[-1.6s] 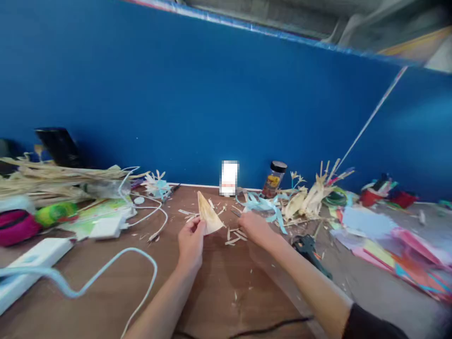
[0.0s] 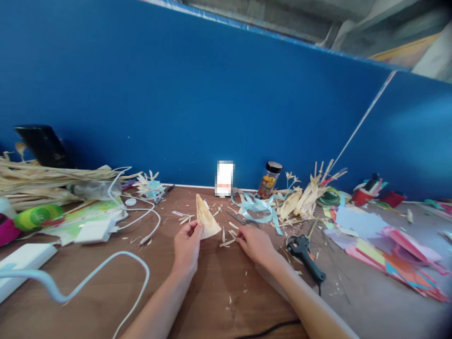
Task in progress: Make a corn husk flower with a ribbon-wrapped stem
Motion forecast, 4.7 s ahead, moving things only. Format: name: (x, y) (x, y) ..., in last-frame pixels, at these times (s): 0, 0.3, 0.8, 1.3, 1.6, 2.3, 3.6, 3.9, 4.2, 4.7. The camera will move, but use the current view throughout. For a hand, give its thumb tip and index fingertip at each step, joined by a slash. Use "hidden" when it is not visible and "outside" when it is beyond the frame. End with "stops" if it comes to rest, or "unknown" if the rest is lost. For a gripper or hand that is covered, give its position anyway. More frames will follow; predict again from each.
broad corn husk piece: (206, 218) (206, 219) (207, 220) (220, 225) (224, 227) (215, 226) (219, 228) stops
small narrow corn husk strip: (233, 235) (233, 235) (232, 237) (226, 237) (226, 238) (226, 237) (224, 240) stops
left hand: (204, 223)/(203, 220) (204, 223)/(203, 220) (205, 224)/(204, 221) (219, 232)/(218, 229) (225, 234)/(225, 228) (217, 229)/(216, 230) (223, 234)/(221, 232) (223, 234)/(221, 232) (222, 233)/(221, 232) (220, 230)/(219, 233)
right hand: (239, 238)/(239, 237) (240, 235)/(240, 236) (241, 238)/(240, 239) (229, 238)/(230, 242) (230, 239)/(230, 245) (233, 230)/(231, 234) (226, 243)/(227, 240) stops

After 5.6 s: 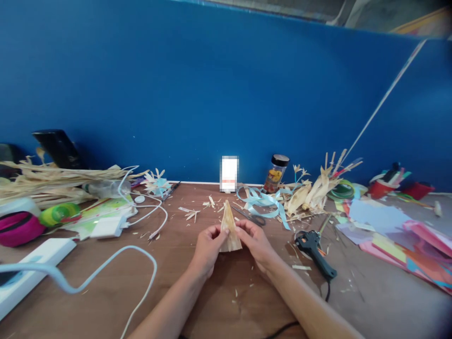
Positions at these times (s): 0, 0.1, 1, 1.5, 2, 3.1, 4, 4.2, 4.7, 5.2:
broad corn husk piece: (230, 230) (233, 232) (244, 225) (235, 229) (236, 230) (227, 226) (227, 224) (224, 224) (224, 223) (220, 220)
left hand: (229, 229)/(230, 231) (233, 233)/(233, 236) (232, 230)/(227, 218) (231, 231)/(232, 231) (232, 230)/(233, 232) (226, 226)/(224, 224) (222, 225)/(222, 223) (221, 224)/(220, 223) (221, 223)/(220, 222) (218, 221)/(216, 218)
right hand: (236, 228)/(234, 227) (235, 230)/(234, 230) (247, 221)/(245, 222) (236, 229)/(234, 228) (235, 231)/(234, 231) (249, 216)/(245, 218) (254, 222)/(251, 210) (254, 227)/(248, 215) (254, 226)/(249, 216) (248, 228)/(246, 217)

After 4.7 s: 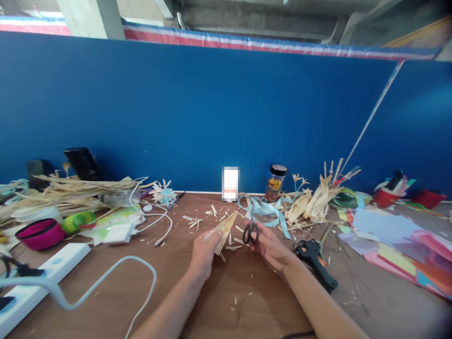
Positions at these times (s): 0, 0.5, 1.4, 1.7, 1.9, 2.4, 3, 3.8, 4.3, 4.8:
black-handled scissors: (251, 227) (247, 230) (239, 252) (239, 253) stops
right hand: (251, 233)/(248, 224) (246, 235)/(245, 225) (238, 260)/(235, 256) (238, 261)/(232, 254) (238, 262)/(232, 255) (237, 261)/(232, 256) stops

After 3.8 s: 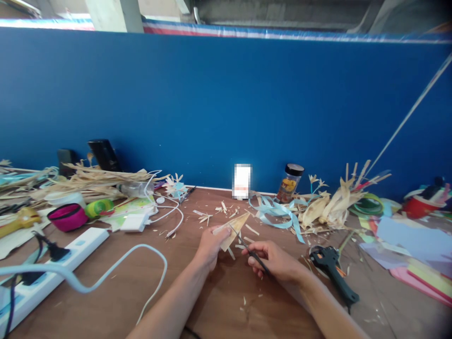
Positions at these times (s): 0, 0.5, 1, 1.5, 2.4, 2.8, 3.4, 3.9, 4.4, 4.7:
black-handled scissors: (248, 250) (248, 250) (248, 251) (248, 251) (249, 252) (249, 252) (247, 249) (261, 235) (259, 235) (252, 256)
right hand: (249, 260)/(243, 256) (247, 260)/(243, 257) (246, 259)/(243, 257) (246, 259)/(243, 258) (247, 259)/(244, 258) (246, 260)/(243, 257) (244, 257)/(241, 256) (262, 244)/(266, 235) (269, 237)/(265, 232) (268, 230)/(263, 233)

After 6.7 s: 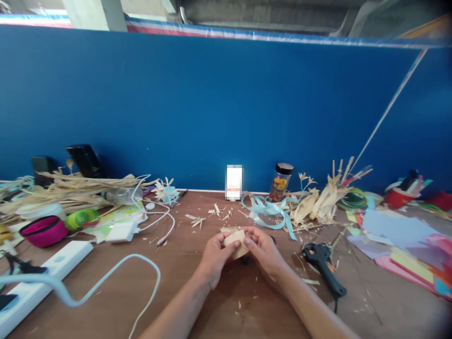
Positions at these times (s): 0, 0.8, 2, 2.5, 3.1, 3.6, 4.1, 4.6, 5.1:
broad corn husk piece: (237, 244) (222, 234) (229, 240) (214, 229) (214, 228) (215, 229) (215, 229) (214, 229) (210, 226)
black-handled scissors: (246, 259) (252, 243) (244, 231) (242, 241) (236, 249) (236, 250) (236, 250) (238, 251) (252, 247)
left hand: (241, 242)/(240, 234) (226, 231)/(223, 230) (235, 237)/(233, 231) (222, 230)/(220, 227) (224, 232)/(221, 228) (225, 232)/(222, 229) (225, 233)/(222, 230) (223, 231)/(219, 228) (219, 228)/(217, 226)
right hand: (245, 239)/(241, 231) (266, 239)/(262, 237) (253, 230)/(241, 230) (241, 247)/(237, 236) (239, 253)/(232, 251) (238, 254)/(233, 252) (238, 253)/(232, 253) (239, 260)/(236, 251) (259, 261)/(254, 243)

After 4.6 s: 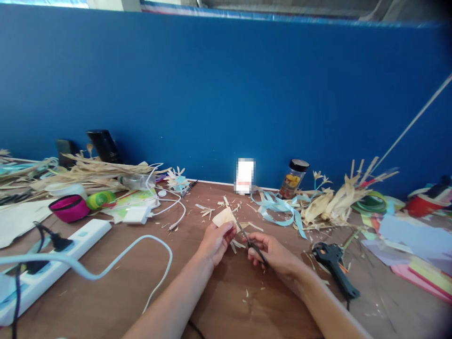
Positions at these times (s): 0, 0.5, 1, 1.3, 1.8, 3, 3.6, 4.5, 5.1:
broad corn husk piece: (225, 219) (221, 216) (242, 229) (244, 231) (237, 228) (246, 233) (249, 231) (250, 222) (250, 223)
black-handled scissors: (249, 243) (261, 241) (266, 255) stops
left hand: (233, 222)/(230, 219) (230, 219)/(228, 217) (250, 234)/(250, 228) (253, 238)/(252, 231) (248, 235)/(245, 231) (253, 238)/(252, 235) (246, 228)/(245, 227) (249, 234)/(249, 231) (249, 233)/(246, 232)
right hand: (249, 251)/(246, 242) (268, 255)/(263, 237) (260, 234)/(255, 236) (255, 239)/(259, 245) (277, 218)/(278, 226) (256, 231)/(257, 237) (259, 237)/(253, 231) (258, 233)/(256, 230) (256, 232)/(257, 232)

